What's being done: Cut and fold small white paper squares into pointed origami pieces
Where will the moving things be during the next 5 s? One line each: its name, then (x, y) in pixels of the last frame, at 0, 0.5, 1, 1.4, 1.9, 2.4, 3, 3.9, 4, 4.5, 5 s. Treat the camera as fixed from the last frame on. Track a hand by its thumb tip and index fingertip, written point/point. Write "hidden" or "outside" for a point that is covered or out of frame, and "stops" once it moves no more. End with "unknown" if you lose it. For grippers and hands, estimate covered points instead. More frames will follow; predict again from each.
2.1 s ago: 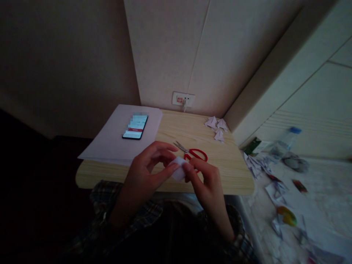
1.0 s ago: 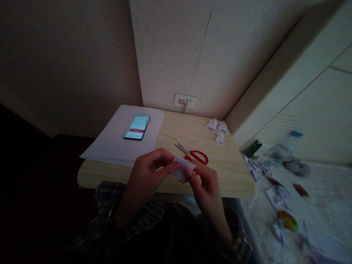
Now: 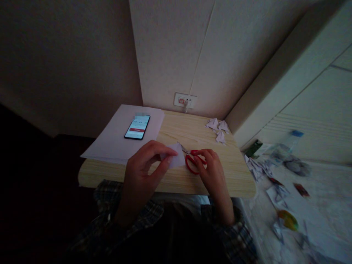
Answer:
small folded white paper: (174, 155) (168, 151) (162, 141) (161, 142) (165, 146) (166, 146) (165, 145) (171, 151) (173, 153) (170, 155) (172, 160)
red-handled scissors: (191, 155) (189, 157) (191, 162) (184, 169) (180, 170) (181, 169) (181, 169) (190, 158) (191, 159) (188, 160) (189, 162)
left hand: (170, 156)/(178, 159) (170, 156)/(175, 153) (168, 146)/(169, 141) (167, 146)/(167, 138) (172, 151)/(170, 142) (172, 150)/(169, 141) (173, 149)/(169, 141) (168, 148)/(169, 142) (169, 149)/(170, 144) (170, 154)/(179, 149) (176, 159)/(182, 151)
right hand: (192, 156)/(190, 156) (190, 160)/(191, 158) (178, 172)/(183, 171) (179, 171)/(177, 174) (170, 170)/(174, 175) (172, 170)/(175, 177) (168, 170)/(176, 178) (193, 162)/(190, 158) (193, 161)/(190, 157) (190, 163)/(190, 162) (187, 162)/(183, 157)

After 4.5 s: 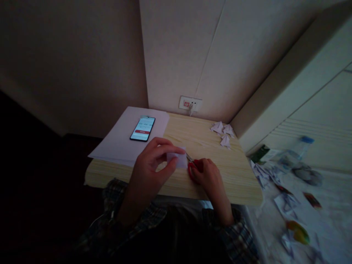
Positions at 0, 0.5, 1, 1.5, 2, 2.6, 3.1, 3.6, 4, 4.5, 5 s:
small folded white paper: (177, 158) (179, 163) (186, 166) (181, 162) (176, 151) (173, 148) (173, 151) (174, 150) (174, 150) (173, 147) (173, 147)
red-handled scissors: (193, 163) (195, 165) (195, 166) (195, 166) (191, 160) (192, 170) (188, 170) (188, 169) (188, 168) (194, 168) (189, 172)
left hand: (176, 157)/(186, 152) (183, 162)/(189, 154) (187, 164)/(189, 166) (177, 158)/(182, 160) (176, 151)/(180, 145) (174, 148)/(175, 141) (177, 149)/(177, 145) (177, 148)/(178, 144) (177, 148)/(179, 144) (177, 147)/(176, 142) (178, 148)/(176, 142)
right hand: (195, 167)/(194, 166) (193, 165)/(189, 160) (192, 163)/(195, 168) (201, 164)/(199, 164) (189, 165)/(190, 162) (193, 175)/(179, 178) (187, 177)/(176, 179) (186, 176)/(177, 184) (183, 177)/(179, 185) (193, 171)/(184, 180) (187, 176)/(179, 187)

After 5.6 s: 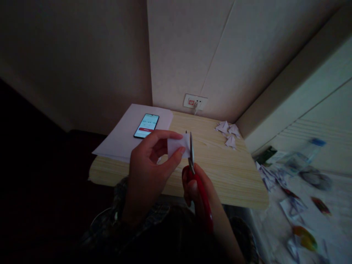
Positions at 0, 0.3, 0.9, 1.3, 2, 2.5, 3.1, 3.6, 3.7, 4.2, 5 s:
small folded white paper: (179, 146) (179, 146) (179, 146) (182, 150) (184, 155) (179, 148) stops
red-handled scissors: (194, 172) (194, 172) (193, 171) (199, 161) (203, 158) (198, 172) (195, 173) (196, 174) (195, 174) (195, 173) (199, 170)
right hand: (190, 179)/(184, 185) (189, 178)/(184, 186) (187, 177)/(184, 189) (192, 162)/(198, 167) (197, 161)/(201, 161) (201, 177)/(186, 184) (190, 178)/(184, 183) (192, 181)/(185, 186) (193, 181)/(184, 186) (193, 181)/(184, 188) (198, 177)/(188, 183)

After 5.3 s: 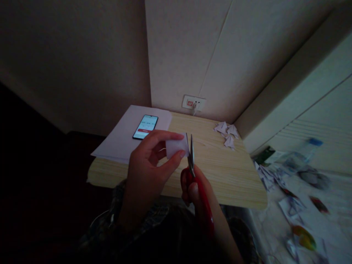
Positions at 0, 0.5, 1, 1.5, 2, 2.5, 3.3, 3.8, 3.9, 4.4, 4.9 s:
small folded white paper: (178, 147) (177, 147) (177, 147) (177, 146) (178, 148) (178, 149) (186, 162) (188, 165) stops
red-handled scissors: (193, 175) (193, 175) (192, 174) (192, 174) (195, 172) (194, 174) (199, 162) (199, 168) stops
left hand: (184, 151)/(183, 141) (183, 150)/(182, 140) (185, 150)/(185, 140) (185, 150)/(184, 140) (184, 150)/(184, 140) (186, 154)/(186, 142) (182, 152)/(184, 150) (185, 155)/(186, 155) stops
right hand: (192, 181)/(183, 188) (190, 183)/(184, 187) (190, 183)/(184, 188) (185, 183)/(184, 191) (193, 179)/(187, 189) (192, 181)/(183, 187) (197, 170)/(200, 162) (195, 170)/(199, 168) (193, 171)/(198, 170) (195, 171)/(199, 168) (196, 171)/(200, 158)

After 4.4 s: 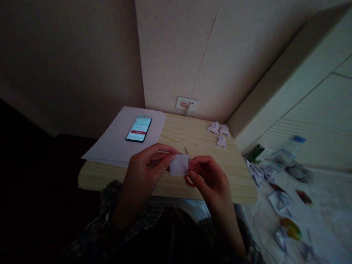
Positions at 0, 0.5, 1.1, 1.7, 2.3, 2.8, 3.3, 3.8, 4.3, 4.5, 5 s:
small folded white paper: (179, 165) (180, 166) (184, 164) (177, 166) (186, 170) (184, 170) (183, 169) (181, 167) (183, 163) (183, 162) (181, 159)
left hand: (177, 154)/(176, 155) (178, 156)/(179, 156) (183, 161)/(181, 157) (181, 166)/(183, 156) (186, 175)/(191, 165) (182, 166)/(182, 173) (182, 163)/(178, 156) (179, 160)/(180, 161) (180, 161)/(179, 157) (181, 162)/(179, 157) (178, 158)/(178, 156)
right hand: (186, 171)/(190, 168) (187, 171)/(192, 158) (190, 167)/(193, 158) (187, 173)/(182, 167) (197, 165)/(197, 169) (194, 165)/(197, 168) (194, 164)/(200, 161) (187, 167)/(188, 165) (187, 168)/(192, 164) (187, 168)/(189, 163) (187, 172)/(181, 168)

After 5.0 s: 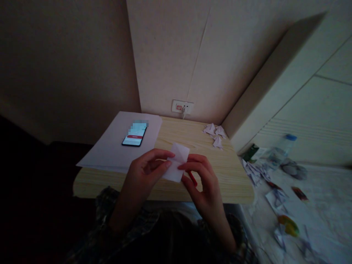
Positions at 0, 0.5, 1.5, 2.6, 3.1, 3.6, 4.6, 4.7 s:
small folded white paper: (176, 162) (182, 167) (185, 159) (184, 161) (185, 161) (184, 162) (181, 156) (180, 155)
left hand: (173, 161)/(173, 159) (176, 162)/(181, 164) (180, 170)/(183, 165) (177, 167)/(176, 168) (180, 171)/(178, 169) (179, 169)/(170, 168) (184, 158)/(178, 161) (183, 157)/(178, 161)
right hand: (183, 175)/(177, 171) (184, 178)/(173, 179) (187, 168)/(193, 172) (186, 167)/(196, 165) (187, 167)/(189, 176) (185, 167)/(188, 177) (184, 158)/(184, 167) (183, 158)/(183, 166)

